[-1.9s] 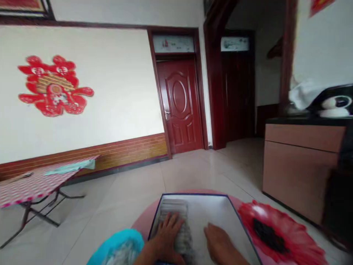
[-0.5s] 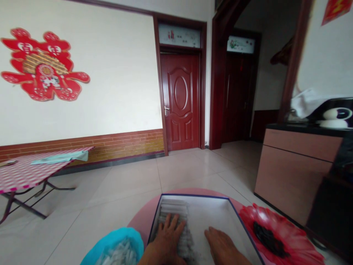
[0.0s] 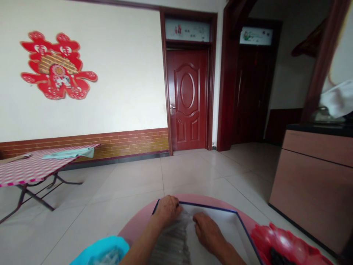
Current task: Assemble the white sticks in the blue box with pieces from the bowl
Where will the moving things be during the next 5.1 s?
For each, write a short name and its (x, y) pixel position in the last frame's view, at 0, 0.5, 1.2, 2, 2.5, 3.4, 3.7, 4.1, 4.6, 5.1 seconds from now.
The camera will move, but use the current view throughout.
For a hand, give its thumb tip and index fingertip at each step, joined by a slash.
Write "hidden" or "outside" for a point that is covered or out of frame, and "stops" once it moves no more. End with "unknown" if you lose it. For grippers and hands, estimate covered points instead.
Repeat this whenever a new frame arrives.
shallow blue box with white interior: (201, 237) (201, 237) (201, 237) (200, 247) (201, 239) (188, 238) (184, 237) (185, 234) stops
left hand: (180, 206)/(177, 206) (181, 212)/(179, 210) (179, 209)/(178, 213) (172, 233)/(175, 225) (172, 227)/(174, 223) (166, 226)/(168, 225) (166, 226)/(168, 225) (158, 209)/(164, 202) (161, 213)/(165, 207) (160, 213)/(166, 209)
right hand: (200, 224)/(193, 222) (190, 220)/(191, 228) (193, 238)/(185, 227) (200, 210)/(195, 199) (200, 201)/(198, 200) (213, 209)/(204, 198) (217, 221)/(208, 205) (189, 214)/(183, 214) (173, 220)/(168, 221) (186, 210)/(179, 207)

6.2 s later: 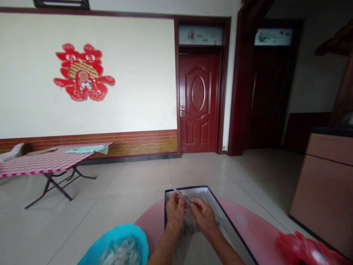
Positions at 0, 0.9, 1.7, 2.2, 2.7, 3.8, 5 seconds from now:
white pen-like stick: (183, 197) (169, 194) (178, 197) hidden hidden (199, 189) (197, 196)
left hand: (184, 196)/(183, 198) (173, 190)/(172, 191) (175, 195)/(177, 189) (177, 191)/(174, 188) (177, 192)/(175, 189) (186, 199)/(188, 192) (191, 204)/(194, 195)
right hand: (190, 204)/(189, 203) (178, 242)/(173, 246) (185, 220)/(184, 218) (201, 205)/(201, 207) (188, 229)/(180, 227) (218, 187)/(217, 188) (207, 188)/(208, 188)

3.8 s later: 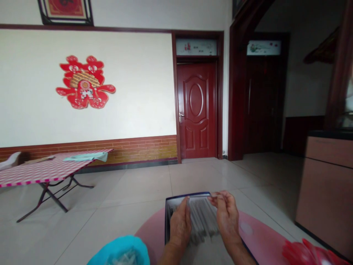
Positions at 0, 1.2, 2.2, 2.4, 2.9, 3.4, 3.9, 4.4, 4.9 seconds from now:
white pen-like stick: (201, 196) (199, 203) (195, 205) (192, 207) (179, 222) (181, 224) (182, 221) stops
left hand: (188, 206)/(190, 198) (193, 212)/(196, 202) (192, 212)/(196, 201) (193, 213)/(197, 200) (192, 211)/(196, 204) (193, 211)/(195, 206) (193, 212)/(198, 206) (196, 216)/(201, 209) (195, 217)/(200, 210)
right hand: (220, 193)/(219, 194) (209, 194)/(210, 194) (202, 206)/(197, 207) (200, 207)/(196, 205) outside outside (203, 210)/(202, 208) (202, 211)/(201, 207) (201, 211)/(199, 208)

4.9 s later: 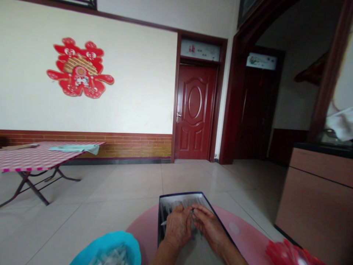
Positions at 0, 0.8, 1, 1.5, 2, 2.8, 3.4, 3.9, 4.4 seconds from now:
white pen-like stick: (176, 217) (177, 215) (177, 216) (178, 216) (178, 217) (180, 217) (180, 219) (179, 217) (193, 206)
left hand: (188, 215)/(193, 208) (189, 213)/(193, 210) (189, 213)/(193, 214) (190, 215)/(194, 213) (190, 216)/(194, 215) (192, 219)/(195, 220) (192, 219)/(195, 220) (192, 219)/(195, 220) (181, 206)/(184, 211)
right hand: (195, 209)/(192, 206) (194, 208)/(191, 207) (194, 208)/(192, 213) (195, 210)/(194, 212) (196, 210)/(194, 214) (196, 210)/(198, 221) (197, 209)/(196, 221) (196, 211)/(195, 223) (205, 204)/(203, 215)

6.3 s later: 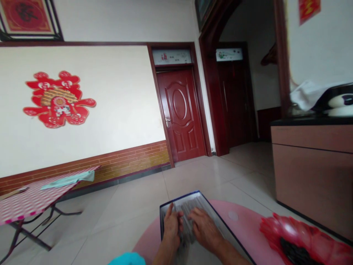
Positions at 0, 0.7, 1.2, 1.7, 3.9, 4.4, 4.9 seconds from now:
white pen-like stick: hidden hidden hidden hidden (192, 208) (193, 219) (194, 219)
left hand: (179, 211)/(173, 203) (179, 205)/(179, 196) (177, 205)/(181, 196) (176, 203)/(180, 195) (194, 210)/(197, 209) (199, 220)/(201, 221) (198, 218)/(201, 220)
right hand: (197, 224)/(188, 223) (188, 241)/(175, 234) (190, 240)/(178, 231) unknown

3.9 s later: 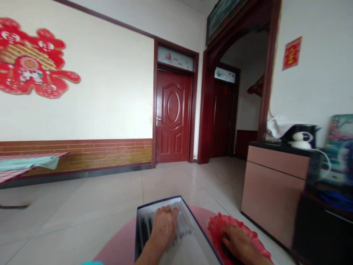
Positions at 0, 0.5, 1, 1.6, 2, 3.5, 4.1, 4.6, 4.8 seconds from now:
white pen-like stick: (172, 212) (171, 224) (172, 223) (164, 210) (154, 223) (168, 212) stops
left hand: (174, 214)/(176, 213) (177, 225)/(179, 226) (177, 223)/(179, 226) (168, 214)/(172, 205) (171, 216)/(175, 213) (155, 210)/(156, 198) (155, 204)/(152, 198) (155, 207)/(155, 201) (157, 206)/(157, 203)

